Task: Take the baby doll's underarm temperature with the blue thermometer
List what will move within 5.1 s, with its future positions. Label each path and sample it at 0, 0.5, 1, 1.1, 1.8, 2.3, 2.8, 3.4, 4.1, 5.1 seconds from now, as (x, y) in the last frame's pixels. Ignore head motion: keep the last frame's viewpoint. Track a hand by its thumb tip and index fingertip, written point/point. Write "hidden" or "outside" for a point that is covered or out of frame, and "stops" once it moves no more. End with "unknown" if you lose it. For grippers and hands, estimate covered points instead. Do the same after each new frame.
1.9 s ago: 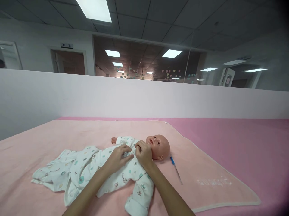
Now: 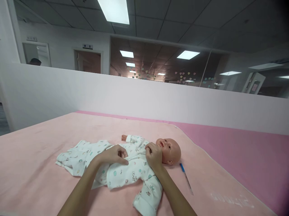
left hand: (129, 163)/(125, 161) (129, 161)/(125, 163) (128, 166)/(125, 165) (128, 165)/(124, 166) (123, 160)/(121, 169) (123, 159)/(122, 166) (122, 158)/(127, 161) (140, 146)/(143, 144) (137, 136)/(139, 140) (139, 138)/(141, 142)
right hand: (150, 147)/(146, 152) (150, 148)/(146, 152) (150, 148)/(146, 152) (150, 148)/(147, 152) (150, 148)/(147, 152) (150, 148)/(146, 152) (151, 148)/(147, 152) (151, 148)/(146, 152) (192, 193)/(192, 195) (146, 141)/(143, 142)

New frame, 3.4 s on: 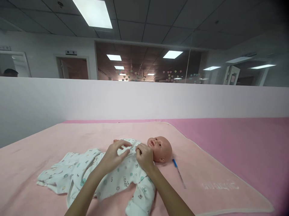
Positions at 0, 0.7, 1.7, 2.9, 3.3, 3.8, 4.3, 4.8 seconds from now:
left hand: (128, 149)/(131, 146) (126, 139)/(129, 143) (128, 141)/(131, 144) (122, 149)/(120, 145) stops
right hand: (141, 149)/(137, 153) (184, 186)/(185, 188) (136, 143)/(133, 143) (164, 134)/(160, 137) (166, 137)/(165, 137) (165, 138)/(161, 138) (164, 138)/(160, 141) (164, 139)/(160, 142)

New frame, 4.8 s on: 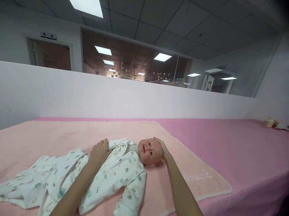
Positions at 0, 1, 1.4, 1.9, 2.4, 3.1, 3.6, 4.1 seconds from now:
blue-capped thermometer: hidden hidden hidden hidden hidden (138, 141) (133, 144) (131, 145)
left hand: (111, 148)/(108, 146) (111, 148)/(108, 146) (112, 147)/(110, 142) (129, 152)/(128, 148) (116, 138)/(115, 143) (128, 149)/(130, 152) (125, 188)/(134, 163) (90, 153)/(97, 141)
right hand: (153, 138)/(149, 140) (154, 138)/(149, 140) (153, 137)/(149, 138) (159, 135)/(157, 134) (124, 148)/(121, 145) (144, 137)/(142, 137) (139, 142)/(137, 143) (138, 142)/(135, 143)

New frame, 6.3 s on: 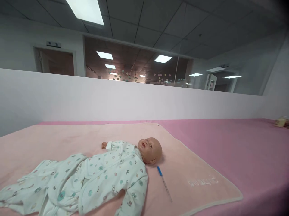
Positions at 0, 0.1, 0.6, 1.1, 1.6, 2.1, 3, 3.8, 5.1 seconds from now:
right hand: (135, 143)/(136, 146) (136, 143)/(137, 146) (131, 142)/(132, 143) (137, 145)/(136, 150) (135, 154)/(133, 152) (136, 157)/(132, 154) (136, 155)/(134, 157) (133, 159)/(130, 161) (123, 161)/(120, 162)

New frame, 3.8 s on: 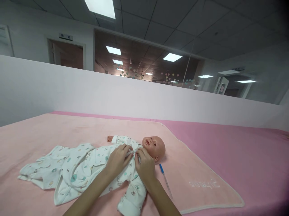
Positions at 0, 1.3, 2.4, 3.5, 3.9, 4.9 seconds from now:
left hand: (131, 153)/(132, 153) (125, 154)/(124, 157) (123, 154)/(124, 158) (111, 160)/(109, 163) (109, 164)/(111, 161) (108, 161)/(109, 166)
right hand: (138, 155)/(135, 155) (129, 156)/(126, 155) (128, 155)/(127, 156) (114, 163)/(113, 164) (112, 163)/(110, 162) (116, 160)/(112, 160)

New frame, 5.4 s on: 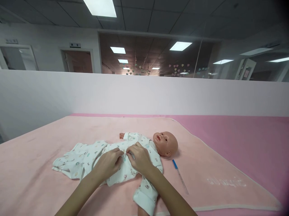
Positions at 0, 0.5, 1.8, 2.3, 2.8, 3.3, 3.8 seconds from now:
left hand: (119, 156)/(123, 159) (121, 157)/(124, 161) (123, 156)/(124, 158) (124, 159)/(124, 159) (123, 156)/(125, 156) (122, 156)/(126, 151) (123, 155)/(128, 152)

